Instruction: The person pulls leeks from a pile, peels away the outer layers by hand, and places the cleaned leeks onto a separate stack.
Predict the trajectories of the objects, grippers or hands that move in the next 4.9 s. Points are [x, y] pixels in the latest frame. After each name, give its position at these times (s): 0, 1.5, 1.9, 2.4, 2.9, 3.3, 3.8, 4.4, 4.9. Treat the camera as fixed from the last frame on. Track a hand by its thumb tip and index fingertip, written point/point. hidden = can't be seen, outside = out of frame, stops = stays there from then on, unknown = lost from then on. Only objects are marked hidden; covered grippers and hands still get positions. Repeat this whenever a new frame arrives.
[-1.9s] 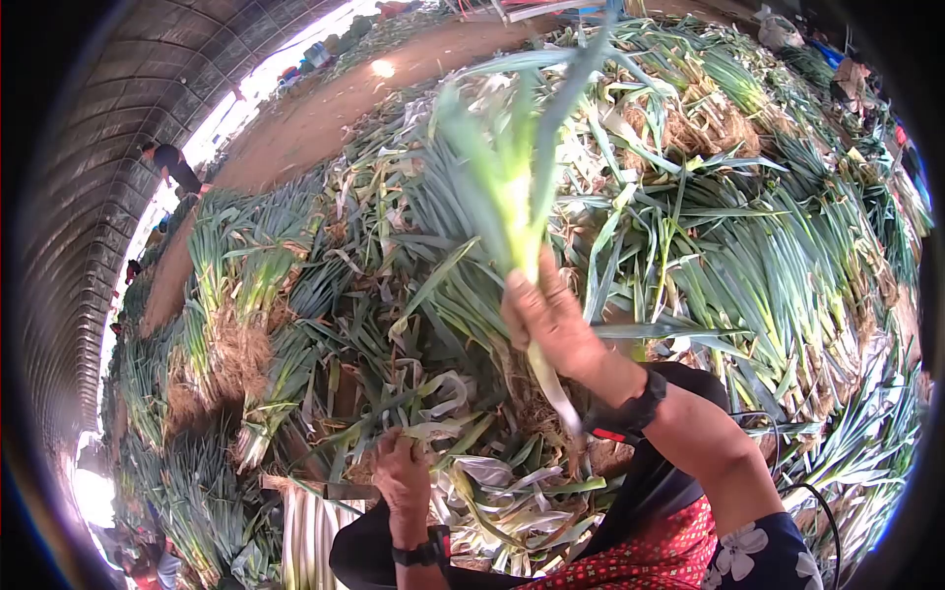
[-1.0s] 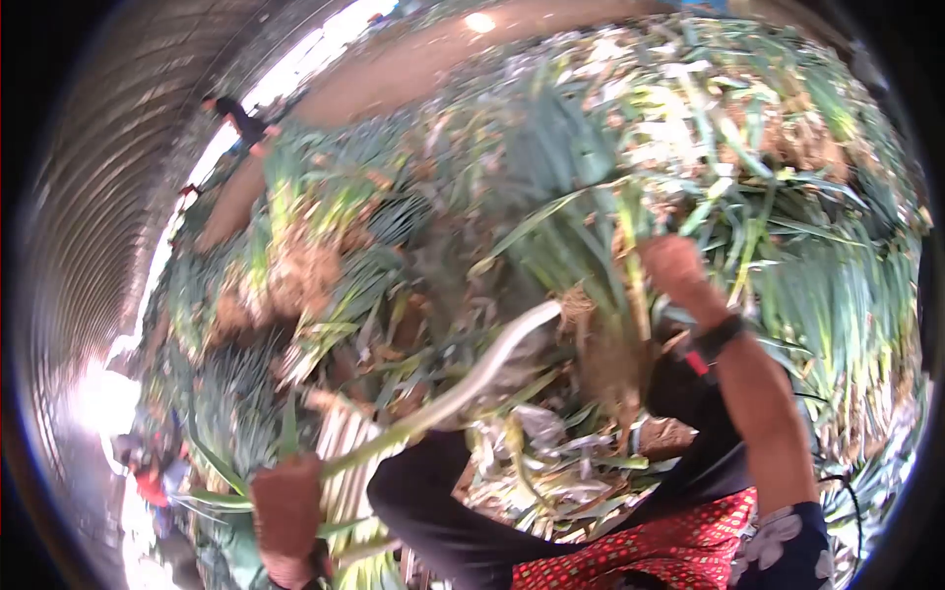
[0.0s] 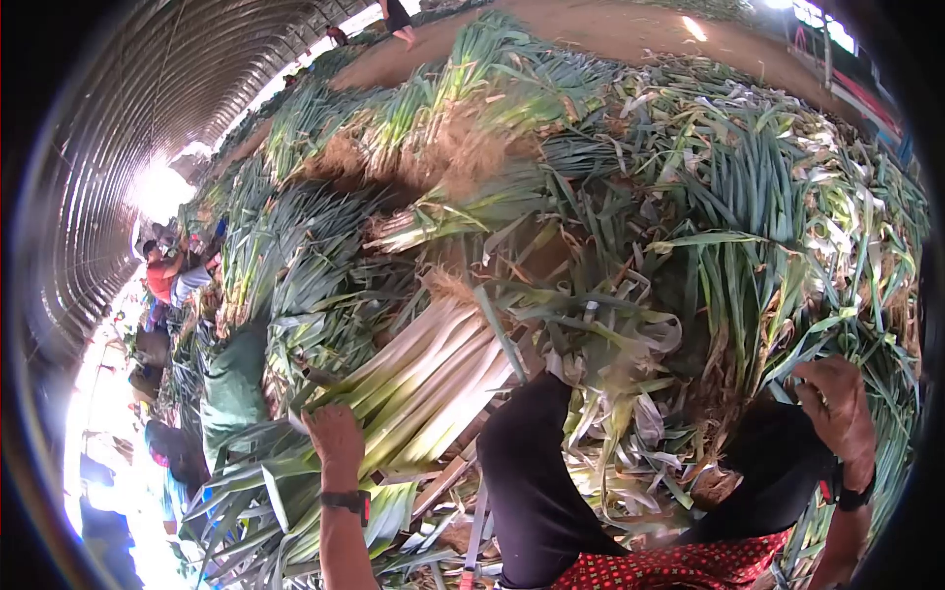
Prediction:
slender leek with green leaves: hidden hidden hidden hidden hidden [737, 355] [700, 357] [816, 272] [867, 329]
withered outer leek leaf: hidden hidden hidden hidden hidden hidden hidden [732, 296] [619, 390]
left hand: [354, 422]/[344, 410] [323, 490]/[286, 473] [328, 498]/[296, 473] [311, 459]/[294, 440] [717, 384]/[719, 343] [714, 386]/[710, 360] [693, 376]/[689, 360] [710, 369]/[702, 375] [632, 396]/[608, 400]
right hand: [807, 384]/[807, 365] [427, 372]/[412, 339] [430, 367]/[412, 339] [670, 274]/[652, 237] [776, 333]/[774, 320] [729, 395]/[744, 389] [681, 412]/[683, 405] [824, 267]/[804, 263] [895, 297]/[878, 280]

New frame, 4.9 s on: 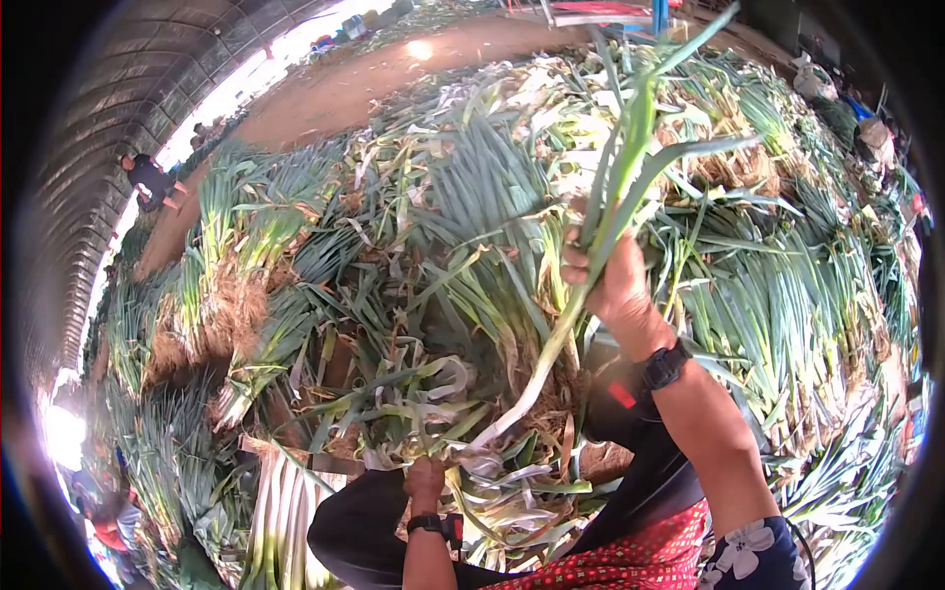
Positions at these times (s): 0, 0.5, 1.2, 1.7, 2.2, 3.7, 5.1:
slender leek with green leaves: [594, 265] [523, 305] [524, 332] [620, 266] [594, 267] [631, 266] [612, 271]
broad green leek leaf: hidden [551, 271] [464, 358] [421, 446] hidden hidden hidden
left hand: [439, 451]/[428, 464] [518, 387]/[500, 347] [547, 398]/[533, 390] [475, 455]/[460, 451] [476, 424]/[455, 401] [408, 435]/[409, 431] [465, 421]/[457, 412]
right hand: [616, 199]/[577, 203] [530, 292]/[515, 285] [516, 301]/[512, 306] [646, 194]/[608, 205] [631, 205]/[591, 219] [682, 203]/[672, 207] [627, 209]/[632, 215]

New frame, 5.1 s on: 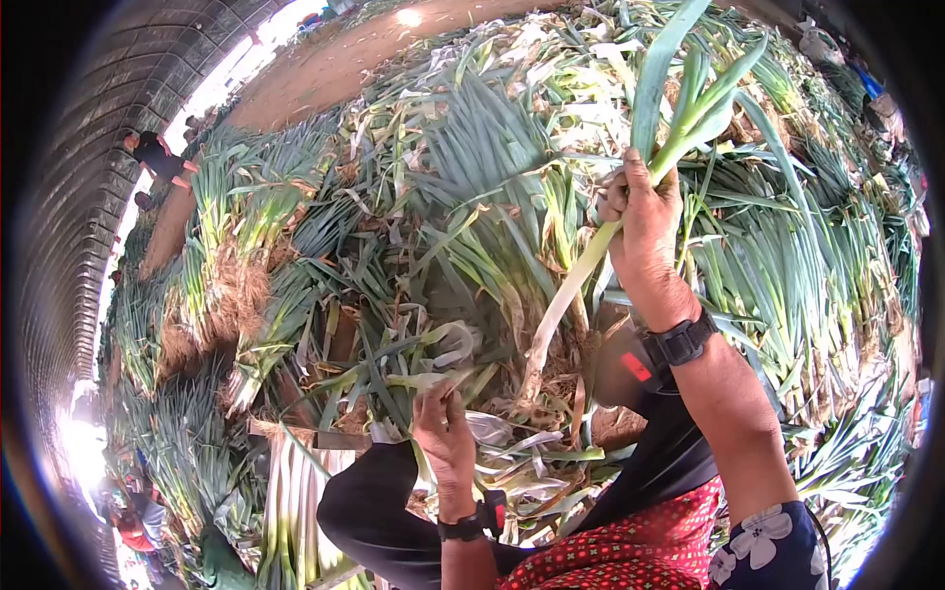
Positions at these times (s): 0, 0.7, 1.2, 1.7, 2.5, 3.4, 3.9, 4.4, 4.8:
slender leek with green leaves: [616, 223] [605, 234] [616, 226] [640, 208] [837, 423] hidden hidden hidden hidden
thick leek with green leaves: hidden hidden hidden hidden hidden hidden [493, 268] [488, 262] [466, 272]
pale leek skin strips: hidden [477, 403] [462, 408] [517, 458] hidden hidden hidden hidden hidden
left hand: [464, 392]/[455, 382] [465, 389]/[478, 390] [454, 411]/[453, 376] [476, 486]/[469, 465] [522, 457]/[515, 434] [450, 426]/[446, 392] [424, 422]/[418, 395] [425, 422]/[419, 393] [433, 395]/[423, 373]
right hand: [629, 153]/[636, 160] [627, 163]/[634, 172] [655, 166]/[656, 175] [663, 161]/[660, 173] [836, 418]/[825, 428] [832, 335]/[829, 328] [510, 270]/[516, 268] [503, 277]/[507, 274] [467, 289]/[474, 297]

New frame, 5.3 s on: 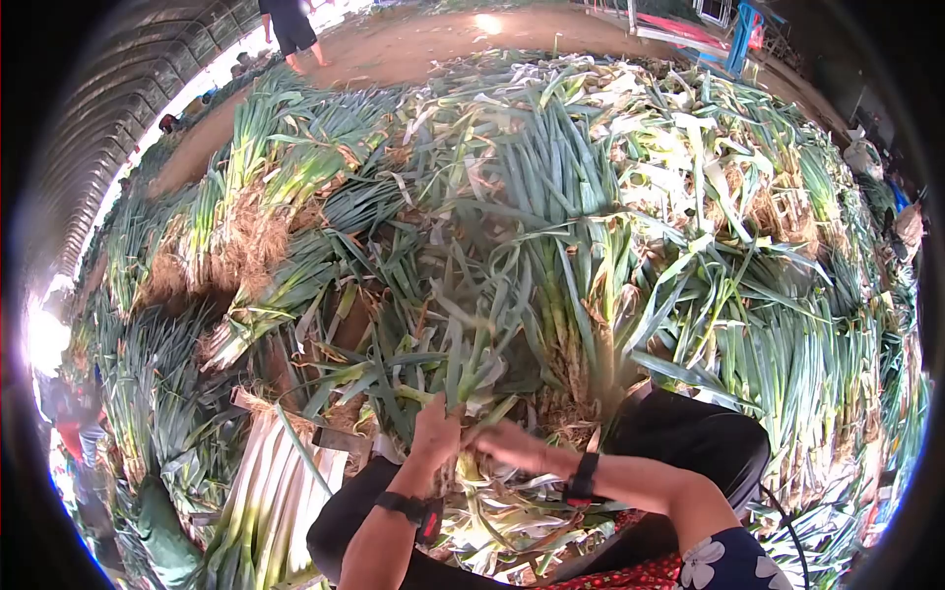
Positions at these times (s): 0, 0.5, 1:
thick leek with green leaves: [456, 395] [513, 292] [673, 276]
long green leek leaf: hidden [428, 284] [473, 370]
left hand: [464, 407]/[453, 402] [452, 370]/[447, 364] [466, 404]/[456, 395]
right hand: [473, 450]/[463, 442] [513, 285]/[500, 281] [714, 232]/[683, 226]

